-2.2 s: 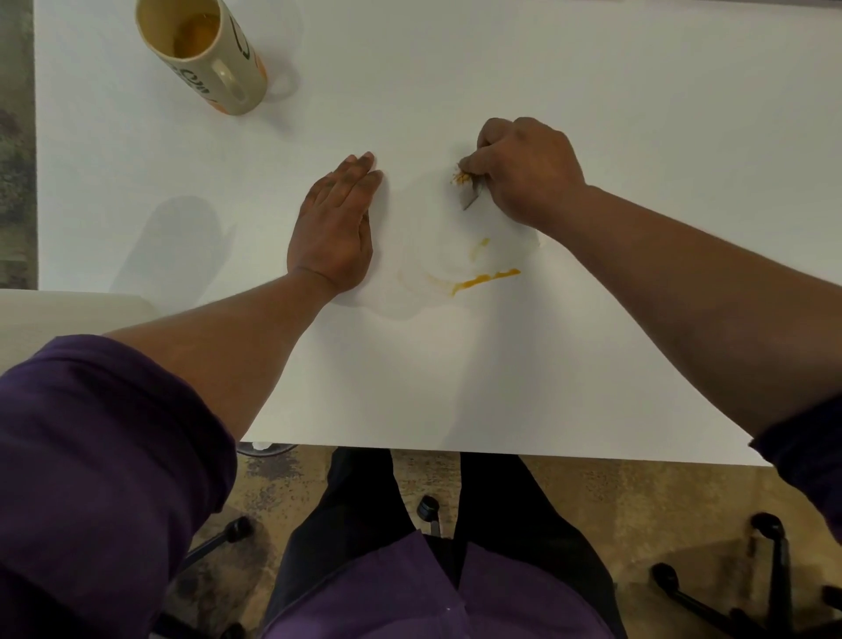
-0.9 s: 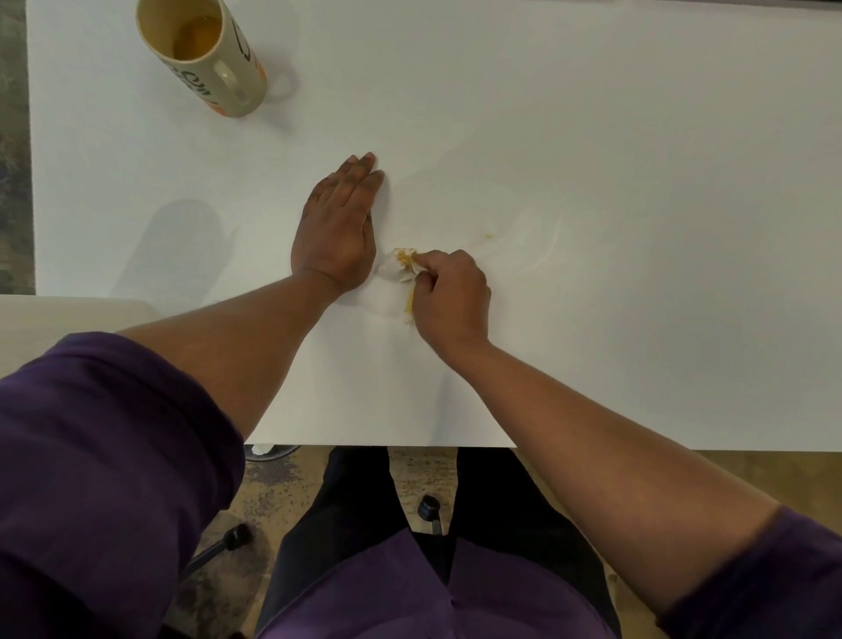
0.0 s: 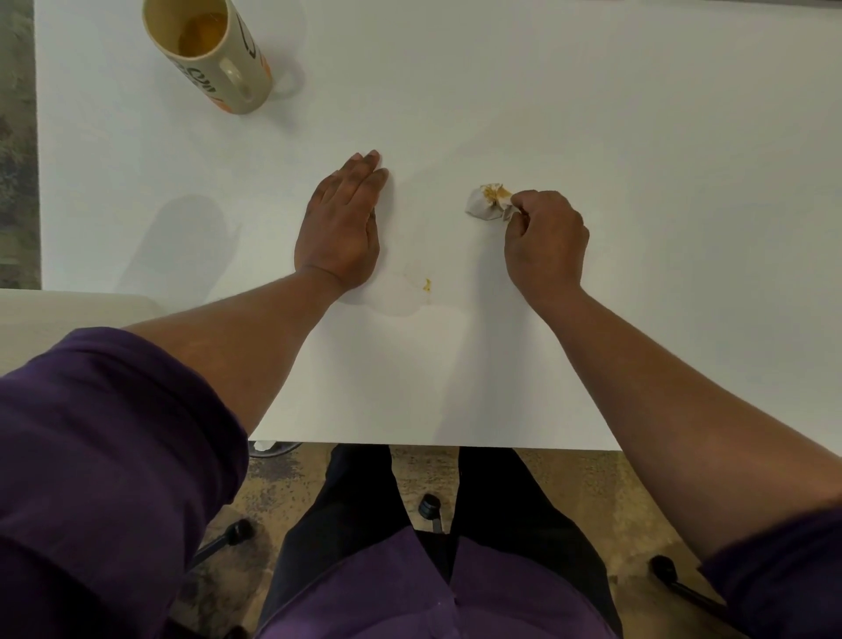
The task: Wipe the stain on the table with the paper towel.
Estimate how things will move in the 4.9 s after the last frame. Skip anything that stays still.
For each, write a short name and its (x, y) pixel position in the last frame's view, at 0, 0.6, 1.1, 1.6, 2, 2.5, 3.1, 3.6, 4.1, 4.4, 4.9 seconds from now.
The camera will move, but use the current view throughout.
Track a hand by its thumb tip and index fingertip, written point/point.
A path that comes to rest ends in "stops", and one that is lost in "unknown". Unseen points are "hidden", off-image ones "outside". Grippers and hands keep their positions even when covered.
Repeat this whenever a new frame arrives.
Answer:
crumpled stained paper towel: (491, 202) (411, 226) (402, 293) (489, 279) (511, 236) (519, 241) (524, 220) (543, 196) (519, 227) (535, 173) (474, 125)
left hand: (361, 203)/(378, 173) (356, 208)/(375, 172) (356, 208)/(376, 171) (355, 205)/(376, 171) (356, 205)/(377, 173) (355, 206)/(376, 172) (355, 204)/(376, 172) (357, 204)/(377, 172) (357, 205)/(376, 172) (355, 205)/(376, 172) (354, 204)/(364, 156)
right hand: (527, 214)/(516, 205) (445, 228)/(428, 220) (436, 275)/(407, 283) (502, 262)/(480, 267) (525, 227)/(510, 213) (539, 239)/(508, 224) (521, 228)/(515, 203) (559, 201)/(549, 181) (526, 237)/(517, 222) (544, 178)/(541, 157) (491, 127)/(478, 123)

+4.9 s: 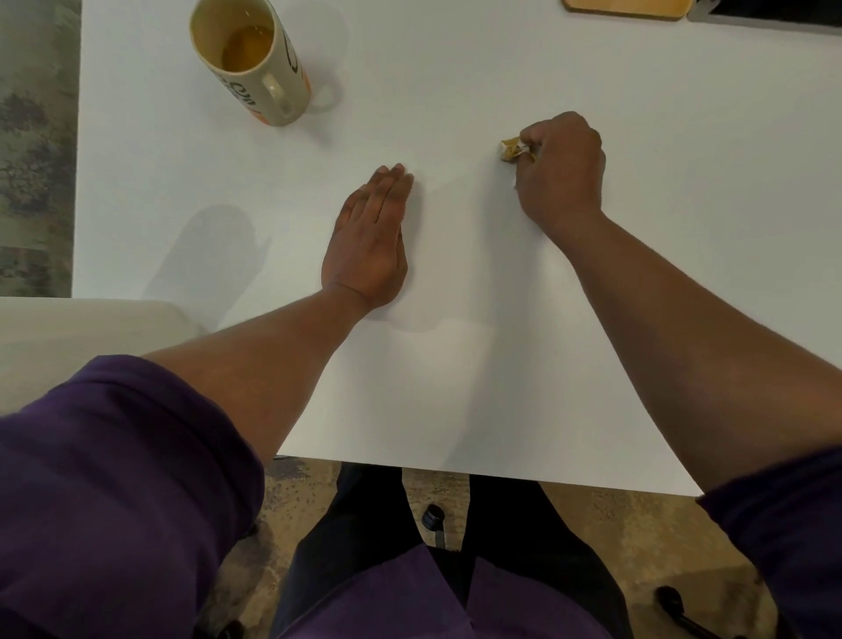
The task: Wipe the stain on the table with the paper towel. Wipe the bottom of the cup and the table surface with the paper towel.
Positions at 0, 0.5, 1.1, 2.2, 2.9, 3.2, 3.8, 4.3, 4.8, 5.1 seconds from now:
crumpled stained paper towel: (513, 149) (413, 215) (472, 330) (566, 200) (434, 275) (439, 224) (428, 176) (362, 107) (265, 78) (264, 77)
cream coffee mug: (250, 61) (250, 61) (250, 61) (250, 61) (250, 61) (250, 61) (255, 53) (156, 49) (135, 99) (145, 102)
left hand: (385, 223)/(399, 175) (387, 222)/(388, 163) (381, 223)/(401, 183) (381, 223)/(402, 183) (381, 198)/(390, 176) (306, 107)/(277, 116) (272, 87)/(295, 86) (183, 104)/(201, 89) (145, 145)/(163, 129) (152, 149)/(165, 130)
right hand: (532, 153)/(518, 146) (430, 207)/(414, 209) (498, 326)/(471, 334) (576, 212)/(569, 198) (439, 279)/(433, 272) (448, 230)/(436, 219) (441, 188)/(424, 175) (381, 114)/(359, 97) (273, 67)/(262, 81) (269, 60)/(261, 80)

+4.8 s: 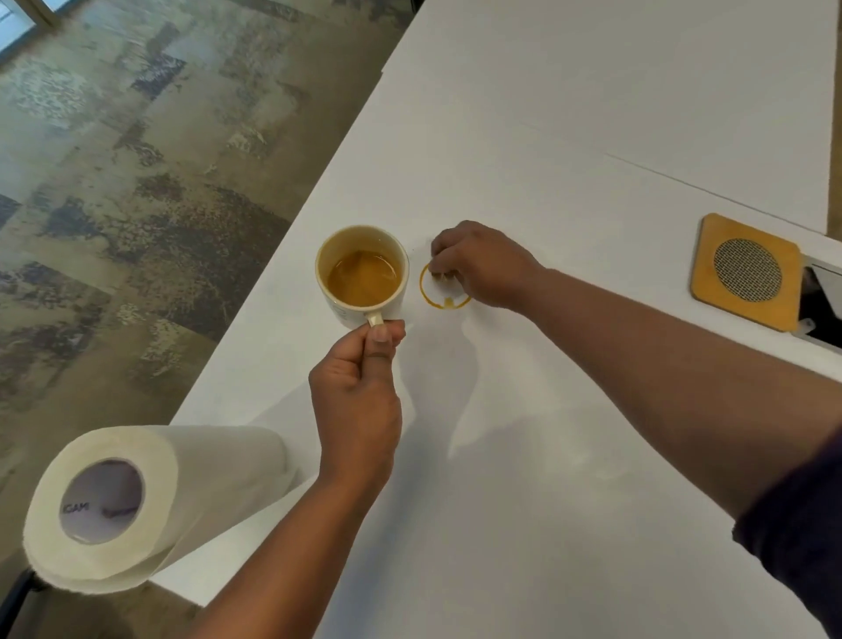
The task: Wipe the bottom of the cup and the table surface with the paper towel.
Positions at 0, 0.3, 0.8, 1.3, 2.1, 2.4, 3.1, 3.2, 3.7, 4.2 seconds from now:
crumpled stained paper towel: (447, 274) (443, 271) (457, 293) (444, 251) (418, 273) (430, 321) (476, 257) (475, 257) (477, 238) (440, 252)
left hand: (378, 327)/(397, 318) (380, 330)/(397, 319) (382, 317)/(399, 308) (374, 317)/(390, 307) (364, 326)/(381, 314) (366, 328)/(382, 315) (363, 335)/(379, 324) stops
right hand: (459, 271)/(441, 274) (454, 263)/(438, 272) (465, 296)/(454, 285) (464, 256)/(440, 238) (432, 264)/(411, 266) (446, 306)/(419, 316) (474, 260)/(469, 251) (475, 272)/(469, 254) (473, 239)/(488, 245) (445, 258)/(435, 251)

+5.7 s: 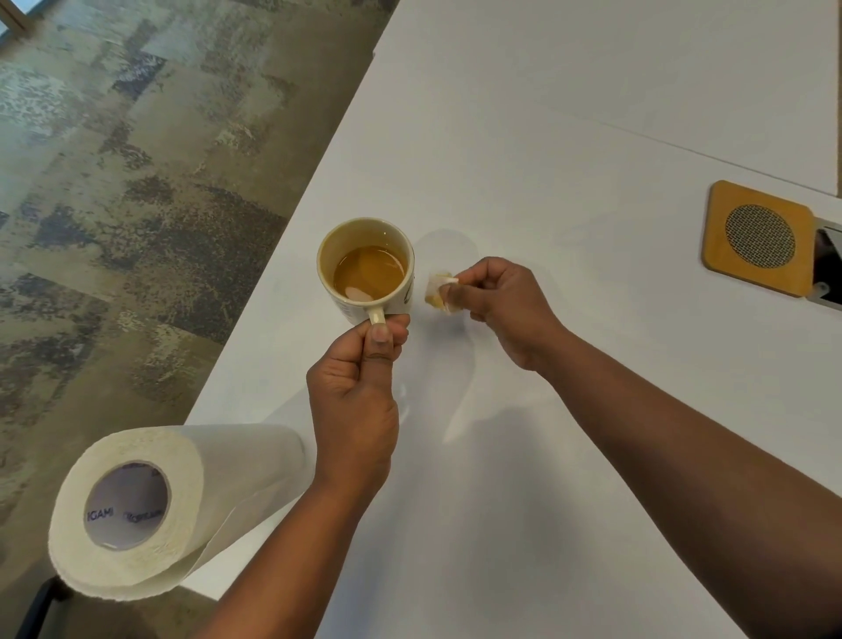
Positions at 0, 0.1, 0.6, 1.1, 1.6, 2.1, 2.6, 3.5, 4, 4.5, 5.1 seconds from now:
crumpled stained paper towel: (441, 291) (445, 285) (437, 272) (438, 288) (430, 315) hidden hidden hidden hidden (429, 319) (432, 310)
cream coffee mug: (366, 269) (367, 267) (383, 268) (390, 270) (393, 267) (403, 268) (399, 281) (393, 270) (402, 282) (382, 266) (417, 280)
left hand: (381, 325)/(400, 318) (375, 325)/(400, 320) (366, 304)/(395, 322) (373, 302)/(406, 328) (381, 305)/(409, 321) (386, 301)/(423, 345) (385, 318)/(420, 354) (380, 306)/(412, 343) (383, 322)/(417, 355) (374, 304)/(410, 337) (402, 327)/(438, 360)
right hand: (445, 295)/(458, 292) (446, 288)/(461, 283) (434, 283)/(434, 267) (433, 290)/(430, 277) (436, 311)/(436, 307) (406, 342)/(396, 324) (424, 296)/(415, 285) (400, 338)/(394, 322) (427, 283)/(423, 272) (439, 330)/(445, 318) (415, 293)/(394, 290)

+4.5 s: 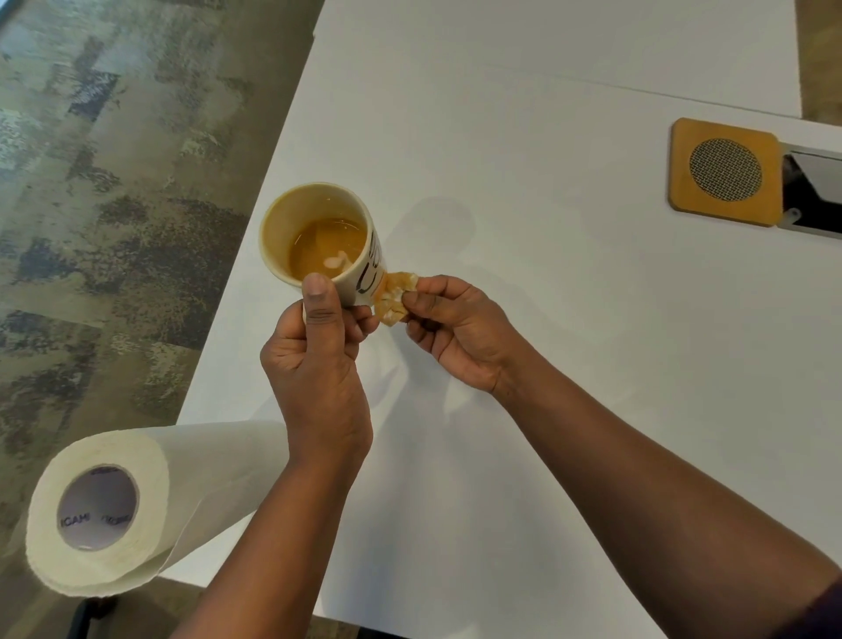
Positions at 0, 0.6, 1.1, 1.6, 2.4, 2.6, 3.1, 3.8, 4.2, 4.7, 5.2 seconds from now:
crumpled stained paper towel: (393, 295) (394, 286) (395, 279) (364, 302) (401, 270) (390, 325) (470, 328) (496, 312) (486, 313) (471, 317) (390, 396)
cream coffee mug: (321, 244) (354, 252) (314, 241) (313, 229) (325, 245) (327, 238) (354, 232) (369, 233) (367, 236) stops
left hand: (319, 283)/(362, 312) (347, 302)/(389, 330) (309, 281)/(353, 309) (307, 274)/(357, 309) (322, 286)/(364, 316) (320, 279)/(365, 309) (341, 276)/(372, 307) (364, 275)/(376, 300) (368, 277)/(386, 294) (371, 278)/(354, 280) (394, 418)/(363, 399)
right hand: (405, 305)/(408, 292) (377, 272)/(358, 272) (409, 287)/(411, 275) (365, 315)/(360, 307) (413, 282)/(415, 270) (409, 327)/(409, 314) (484, 329)/(490, 316) (509, 316)/(516, 303) (501, 315)/(507, 302) (486, 321)/(493, 306) (411, 412)/(402, 397)

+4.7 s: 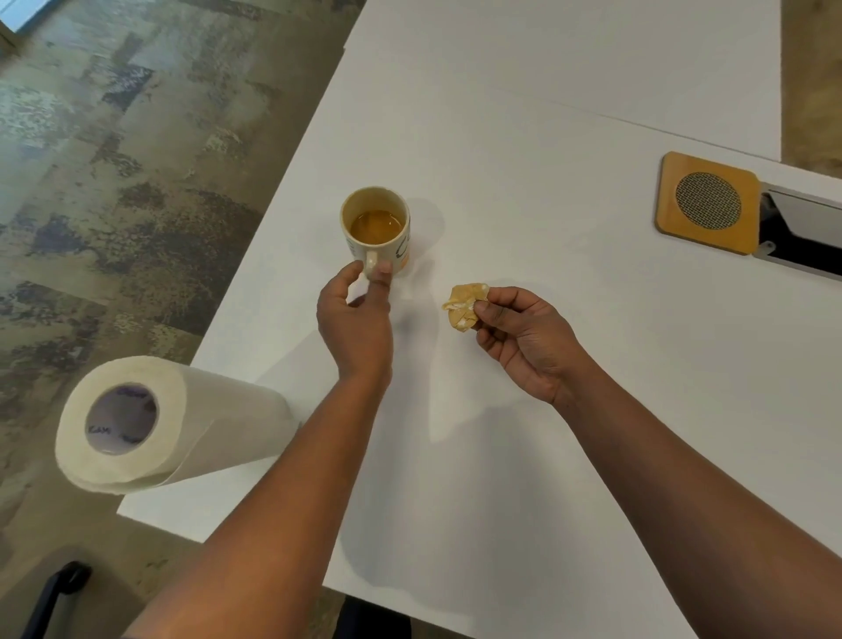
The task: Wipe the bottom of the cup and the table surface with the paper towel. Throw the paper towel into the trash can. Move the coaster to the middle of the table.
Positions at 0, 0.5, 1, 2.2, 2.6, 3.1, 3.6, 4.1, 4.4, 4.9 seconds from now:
crumpled stained paper towel: (464, 304) (384, 368) (214, 564) hidden hidden hidden hidden hidden hidden hidden
square wooden coaster with mesh center: (708, 202) (708, 202) (708, 202) (708, 202) (708, 202) (708, 202) (708, 203) (684, 231) (632, 308) (595, 388)
left hand: (378, 260)/(362, 263) (387, 388)/(359, 369) (226, 568)/(193, 563) (431, 400)/(425, 375) (577, 334)/(565, 301) (673, 267)/(657, 227) (679, 245)/(663, 208) (638, 258)/(633, 236) (597, 313)/(599, 310) (556, 386)/(539, 372)
right hand: (478, 309)/(485, 296) (402, 386)/(395, 371) (339, 477)/(307, 477) (464, 401)/(450, 378) (632, 332)/(637, 302) (737, 280)/(776, 263) (746, 259)/(775, 241) (733, 293)/(740, 279) (691, 355)/(697, 347) (651, 416)/(660, 402)

